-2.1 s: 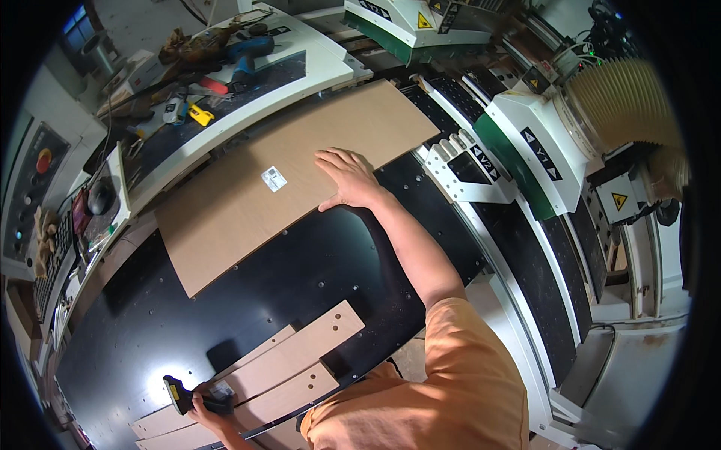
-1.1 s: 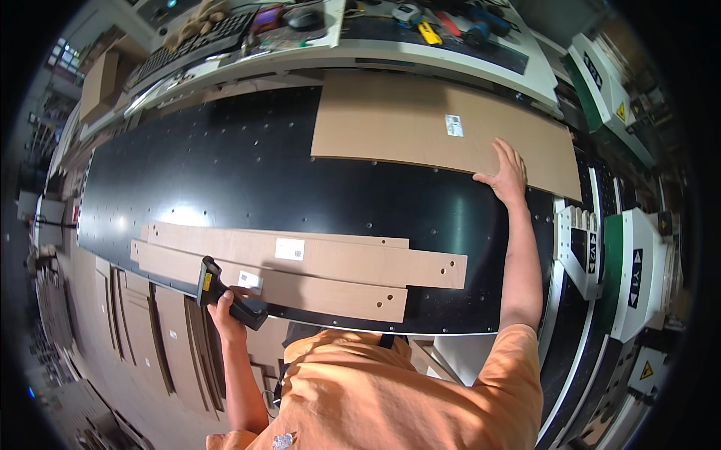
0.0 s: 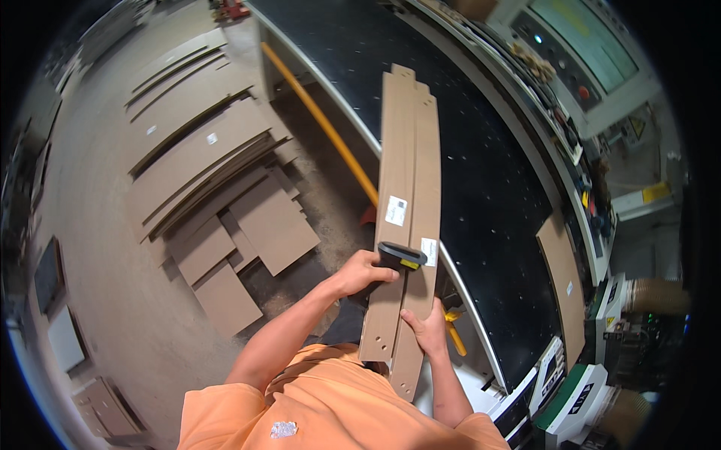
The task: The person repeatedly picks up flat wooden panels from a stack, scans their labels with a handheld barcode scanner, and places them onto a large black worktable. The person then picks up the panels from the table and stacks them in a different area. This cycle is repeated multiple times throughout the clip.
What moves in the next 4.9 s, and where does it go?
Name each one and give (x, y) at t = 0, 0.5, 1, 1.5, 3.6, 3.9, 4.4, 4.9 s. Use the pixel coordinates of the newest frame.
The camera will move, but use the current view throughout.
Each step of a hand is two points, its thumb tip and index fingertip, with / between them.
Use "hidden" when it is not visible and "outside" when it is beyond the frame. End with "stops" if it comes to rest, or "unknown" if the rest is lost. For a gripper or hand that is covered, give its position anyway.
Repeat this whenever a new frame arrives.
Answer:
black handheld barcode scanner: (394, 262) (205, 340) (129, 400) outside outside outside hidden hidden
long narrow drilled wooden strip: (425, 231) (243, 279) (140, 369) (141, 449) outside stops
narrow wooden strip with two end holes: (393, 214) (151, 336) (103, 399) outside hidden hidden hidden hidden
left hand: (394, 276)/(394, 272) (212, 355)/(220, 340) (129, 401)/(136, 399) outside outside outside unknown
right hand: (404, 313)/(422, 298) (256, 376)/(277, 344) (133, 400)/(139, 377) outside outside outside outside unknown

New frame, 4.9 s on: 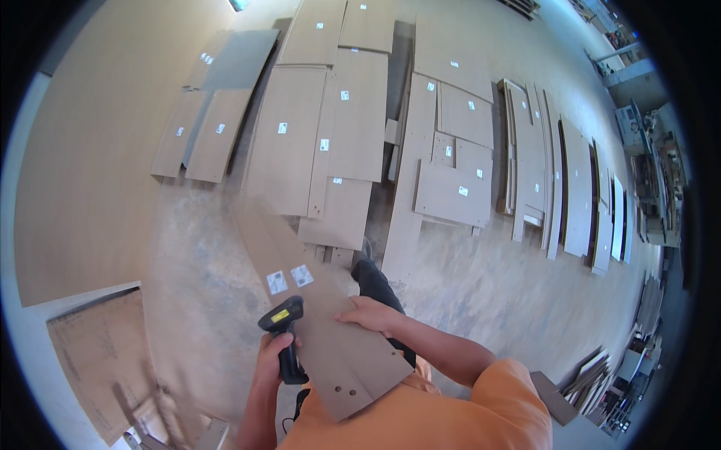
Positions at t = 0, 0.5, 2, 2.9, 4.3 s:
black handheld barcode scanner: (284, 326) (345, 233) (344, 238) (514, 321) (601, 361)
narrow wooden strip with two end holes: (286, 295) (351, 165) (362, 137) (494, 228) hidden
narrow wooden strip with small holes: (315, 295) (369, 163) (374, 136) (505, 217) hidden
left hand: (288, 335)/(295, 332) (346, 241)/(347, 238) (347, 245)/(341, 245) (511, 332)/(503, 323) (599, 365)/(598, 361)
right hand: (335, 315)/(337, 313) (372, 238)/(382, 234) (361, 214)/(373, 211) (449, 360)/(447, 361) (562, 377)/(558, 377)

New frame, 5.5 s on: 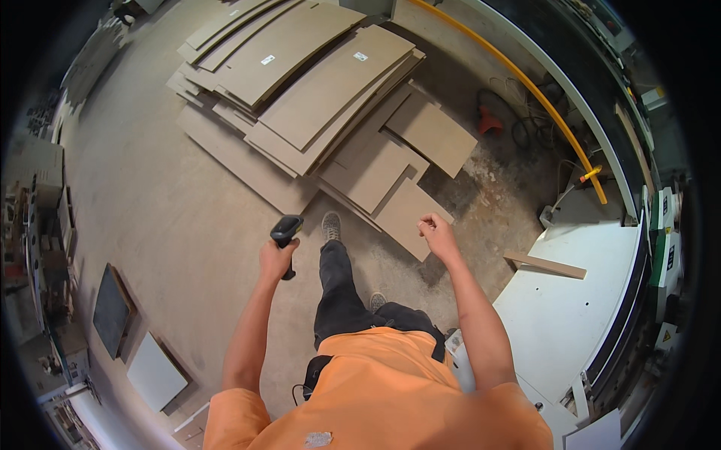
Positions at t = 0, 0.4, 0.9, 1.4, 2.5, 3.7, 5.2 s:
black handheld barcode scanner: (285, 236) (279, 132) (281, 128) (364, 175) (555, 121) (537, 61) (510, 35)
long wide labeled wooden panel: (336, 84) (336, 84) (337, 84) (401, 93) (588, 128) (531, 34) (506, 7)
yellow air blow gun: (591, 174) (591, 174) (591, 174) (591, 174) (591, 174) (577, 188) (600, 149)
left hand: (297, 240)/(286, 247) (280, 140)/(271, 139) (281, 136)/(275, 136) (365, 183)/(362, 183) (558, 139)/(547, 137) (544, 64)/(541, 67) (517, 36)/(512, 39)
right hand: (420, 226)/(421, 227) (354, 218)/(361, 219) (342, 147)/(348, 161) (445, 199)/(442, 217) (571, 233)/(567, 249) (577, 183)/(572, 187) (603, 156)/(592, 159)

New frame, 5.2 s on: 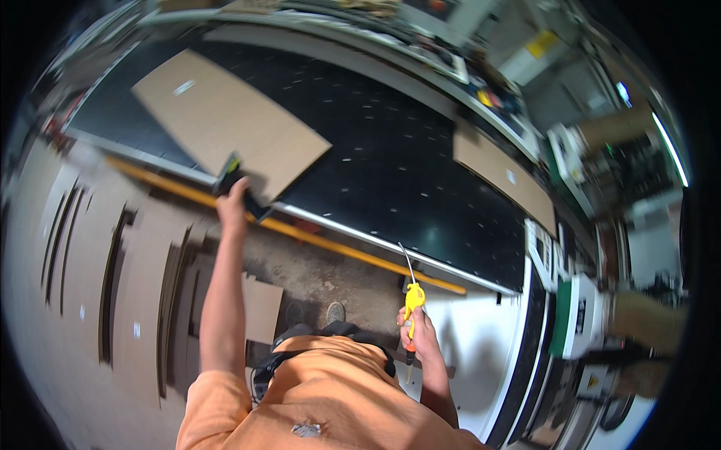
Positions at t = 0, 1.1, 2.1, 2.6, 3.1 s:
black handheld barcode scanner: (234, 183) (211, 201) (392, 184) (338, 187) (334, 173)
long wide labeled wooden panel: (225, 121) (230, 127) (351, 121) (421, 148) (472, 153)
left hand: (243, 178)/(244, 182) (217, 198)/(218, 201) (402, 191)/(396, 184) (347, 194)/(342, 186) (342, 177)/(339, 179)
right hand: (421, 305)/(404, 313) (469, 181)/(478, 175) (429, 159)/(426, 160) (503, 193)/(506, 193) (449, 171)/(468, 156)

